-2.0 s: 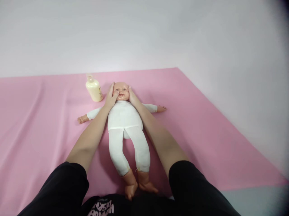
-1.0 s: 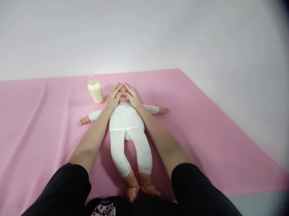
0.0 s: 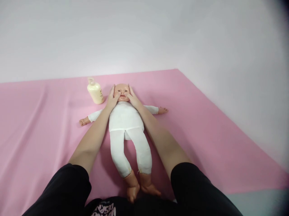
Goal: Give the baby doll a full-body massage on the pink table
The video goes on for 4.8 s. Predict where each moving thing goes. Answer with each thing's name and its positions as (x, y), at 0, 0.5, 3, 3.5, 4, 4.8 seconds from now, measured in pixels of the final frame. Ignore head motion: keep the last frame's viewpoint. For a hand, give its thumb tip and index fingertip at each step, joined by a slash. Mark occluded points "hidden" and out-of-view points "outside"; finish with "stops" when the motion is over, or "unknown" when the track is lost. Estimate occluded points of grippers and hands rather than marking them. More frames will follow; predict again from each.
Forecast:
left hand: (119, 92)/(115, 84) (119, 93)/(119, 84) (113, 88)/(116, 86) (121, 91)/(120, 84) (118, 91)/(118, 84) (121, 94)/(117, 85)
right hand: (124, 91)/(128, 83) (123, 93)/(123, 83) (130, 88)/(125, 88) (127, 89)/(128, 85) (130, 88)/(127, 85) (124, 92)/(127, 84)

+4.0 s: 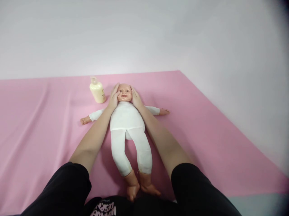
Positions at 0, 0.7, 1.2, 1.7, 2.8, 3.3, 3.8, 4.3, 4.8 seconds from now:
left hand: (119, 90)/(120, 84) (123, 93)/(119, 85) (118, 90)/(119, 85) (119, 91)/(118, 86) (114, 88)/(117, 89) (125, 96)/(118, 85) (112, 86)/(116, 89) (124, 96)/(120, 84) (121, 92)/(118, 84)
right hand: (131, 88)/(129, 85) (126, 92)/(128, 84) (132, 88)/(127, 87) (129, 89)/(127, 86) (131, 88)/(126, 92) (125, 94)/(129, 84) (132, 89)/(128, 89) (124, 96)/(132, 81) (125, 94)/(129, 83)

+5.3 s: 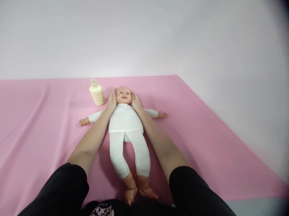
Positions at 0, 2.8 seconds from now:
left hand: (113, 92)/(115, 88) (122, 100)/(118, 87)
right hand: (132, 91)/(128, 92) (128, 101)/(130, 90)

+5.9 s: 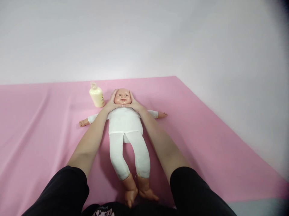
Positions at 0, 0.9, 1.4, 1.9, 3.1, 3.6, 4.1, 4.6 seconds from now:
right hand: (123, 106)/(130, 91) (128, 105)/(128, 91) (123, 107)/(130, 91) (125, 105)/(130, 91) (126, 98)/(128, 91) (129, 94)/(128, 90) (122, 101)/(130, 90) (127, 94)/(127, 89)

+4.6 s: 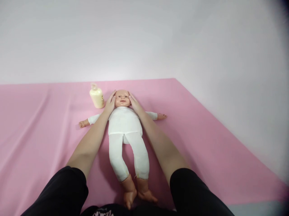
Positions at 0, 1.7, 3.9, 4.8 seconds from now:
right hand: (127, 95)/(127, 90) (126, 96)/(122, 93) (118, 117)/(113, 116) (122, 139)/(118, 127)

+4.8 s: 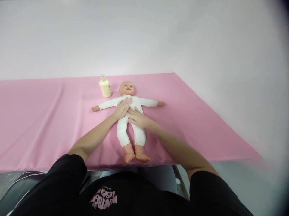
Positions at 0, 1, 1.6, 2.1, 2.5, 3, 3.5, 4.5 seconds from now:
right hand: (126, 120)/(123, 111) (119, 105)/(116, 103) (129, 104)/(131, 97) (146, 102)/(147, 97) (123, 113)/(121, 107) (119, 130)/(114, 127) (128, 103)/(127, 97) (133, 115)/(128, 108)

